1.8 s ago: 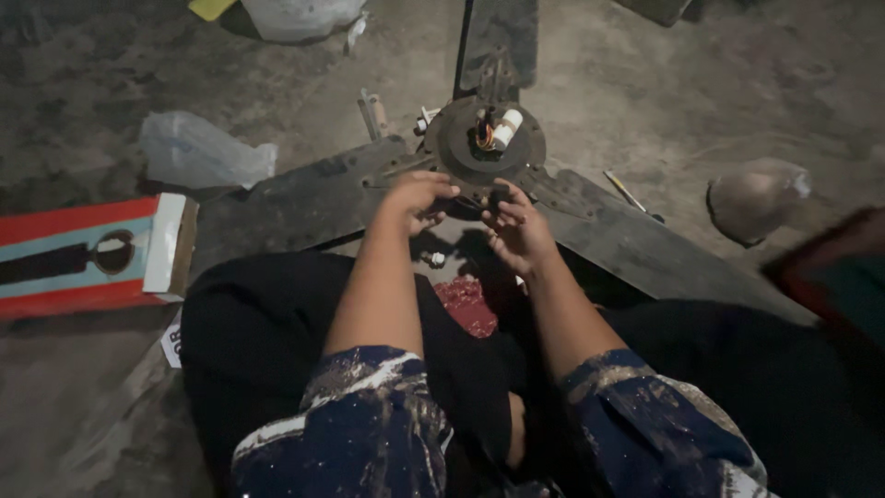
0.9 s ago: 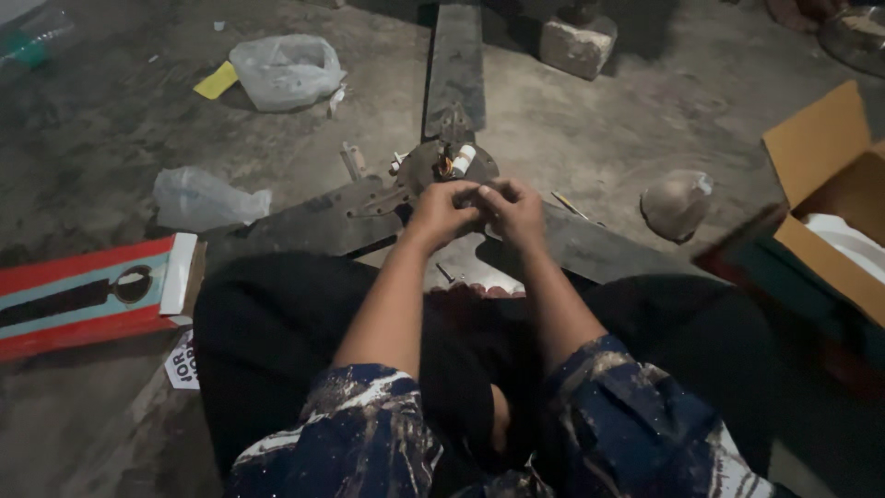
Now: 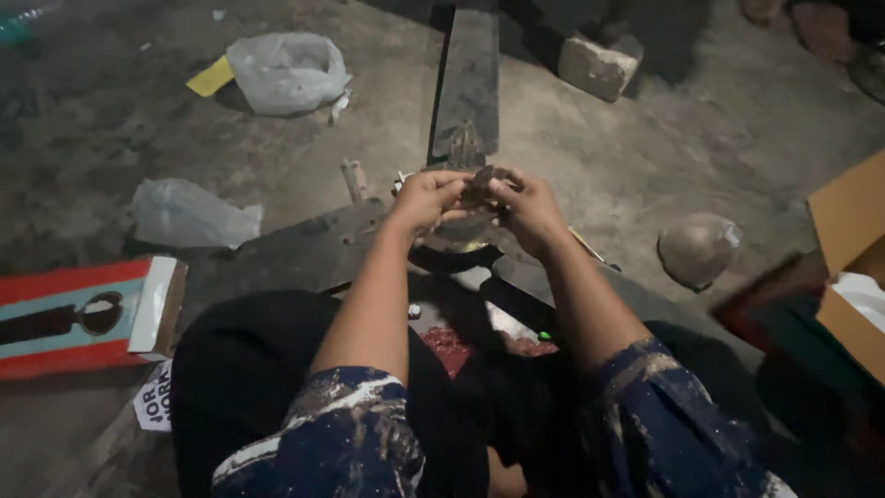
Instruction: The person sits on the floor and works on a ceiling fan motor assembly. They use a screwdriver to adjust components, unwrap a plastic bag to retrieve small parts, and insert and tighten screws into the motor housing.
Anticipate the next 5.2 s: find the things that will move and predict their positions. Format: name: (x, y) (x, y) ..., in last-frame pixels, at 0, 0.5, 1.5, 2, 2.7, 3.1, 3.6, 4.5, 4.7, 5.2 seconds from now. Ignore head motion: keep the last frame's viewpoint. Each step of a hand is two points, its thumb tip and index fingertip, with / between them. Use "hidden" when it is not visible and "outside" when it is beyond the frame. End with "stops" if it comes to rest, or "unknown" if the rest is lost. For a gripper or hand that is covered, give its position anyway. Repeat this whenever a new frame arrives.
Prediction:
dark metal shackle plate: (469, 194) (478, 229) (460, 193) (455, 190) (458, 187) (466, 189) (461, 192) (465, 213) stops
dark metal shackle plate: (487, 180) (497, 214) (476, 192) (471, 188) (487, 182) (485, 184) (480, 187) (475, 210) stops
left hand: (460, 184)/(475, 180) (477, 218)/(477, 216) (474, 204)/(477, 195) (471, 191)/(477, 187) (480, 193)/(483, 187) (479, 194)/(482, 184) (478, 199)/(482, 189) (469, 212)/(473, 204) stops
right hand: (494, 184)/(485, 178) (495, 204)/(487, 203) (479, 209)/(481, 199) (479, 205)/(481, 190) (486, 200)/(489, 192) (490, 198)/(490, 190) (487, 202)/(489, 191) (483, 215)/(483, 203) (484, 223)/(482, 208) (478, 225)/(485, 205)

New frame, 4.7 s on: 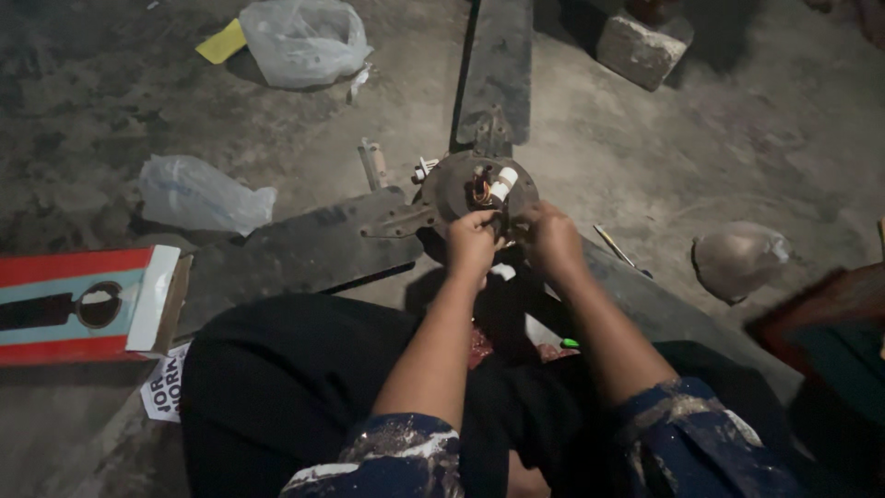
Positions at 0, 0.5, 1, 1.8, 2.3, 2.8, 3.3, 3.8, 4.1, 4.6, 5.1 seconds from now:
dark metal shackle plate: (495, 224) (493, 222) (492, 220) (488, 223) (488, 219) (485, 219) (482, 217) stops

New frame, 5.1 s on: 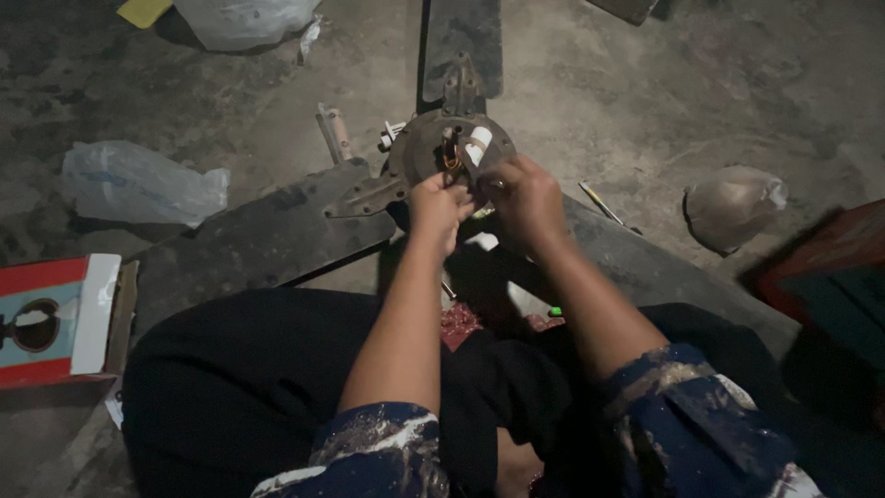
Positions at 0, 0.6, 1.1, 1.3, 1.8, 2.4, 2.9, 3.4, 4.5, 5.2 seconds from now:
dark metal shackle plate: (456, 174) (455, 174) (457, 169) (459, 169) (459, 167) (458, 159) (459, 146) (452, 121) (434, 133) (448, 132)
dark metal shackle plate: (472, 173) (466, 173) (467, 166) (469, 166) (469, 163) (470, 157) (472, 147) (467, 122) (509, 135) (494, 137)
left hand: (463, 187)/(468, 179) (459, 185)/(469, 173) (461, 182)/(470, 166) (461, 184)/(468, 164) (460, 176)/(463, 162) (458, 170)/(469, 158) (461, 154)/(472, 143) (454, 156)/(459, 143) (432, 147)/(430, 129) (448, 153)/(445, 134)
right hand: (485, 186)/(486, 179) (480, 198)/(482, 176) (484, 192)/(485, 162) (483, 187)/(485, 182) (484, 186)/(484, 171) (492, 159)/(481, 151) (468, 163)/(474, 140) (461, 154)/(458, 137) (500, 139)/(497, 133) (484, 147)/(484, 143)

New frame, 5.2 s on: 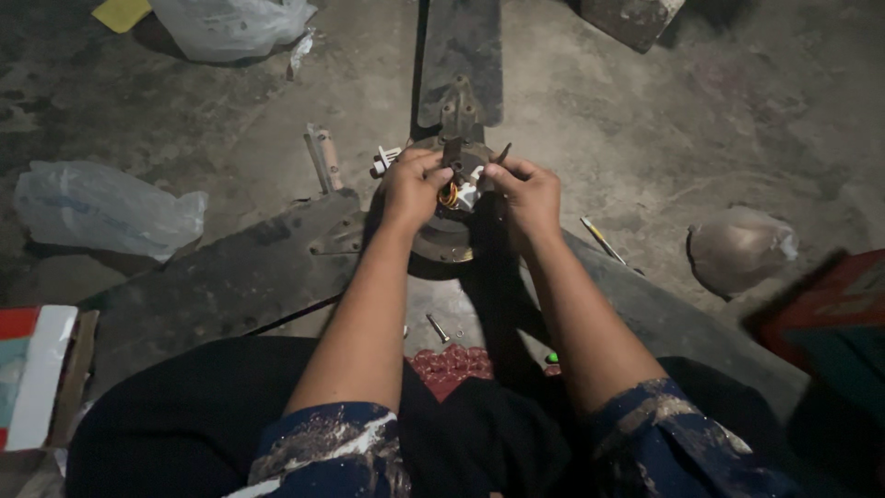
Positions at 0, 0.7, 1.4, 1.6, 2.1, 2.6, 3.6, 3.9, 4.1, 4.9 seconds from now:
dark metal shackle plate: (499, 160) (477, 156) (472, 156) (470, 156) (483, 178) (482, 166) (479, 158) stops
left hand: (450, 174)/(447, 154) (461, 185)/(462, 157) (460, 187)/(456, 171) (465, 181)/(452, 171) (462, 174)/(454, 165) (467, 177)/(459, 175) stops
right hand: (488, 171)/(488, 166) (471, 172)/(480, 162) (465, 178)/(477, 155) (469, 179)/(469, 159) (493, 188)/(489, 181) (490, 180)/(505, 147) (487, 172)/(490, 157) stops

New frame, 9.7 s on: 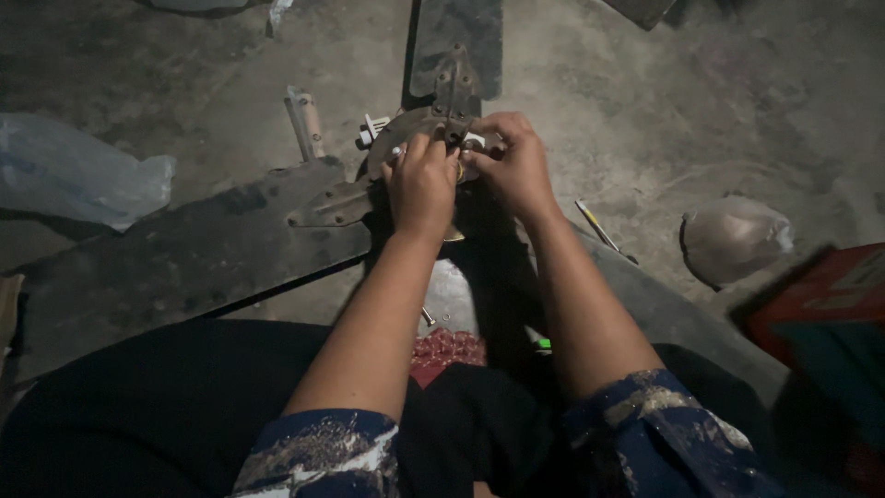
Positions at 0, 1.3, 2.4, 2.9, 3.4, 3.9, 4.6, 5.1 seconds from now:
left hand: (457, 154)/(445, 142) (453, 155)/(440, 156) (428, 138)/(422, 126) (424, 139)/(423, 121) (423, 134)/(425, 124) (417, 145)/(421, 137) (431, 156)/(428, 142) (428, 151)/(432, 134)
right hand: (473, 158)/(478, 133) (468, 136)/(469, 125) (459, 144)/(466, 132) (456, 144)/(465, 135) (452, 155)/(465, 128) (458, 162)/(464, 142) (455, 163)/(461, 146) (460, 155)/(468, 138)

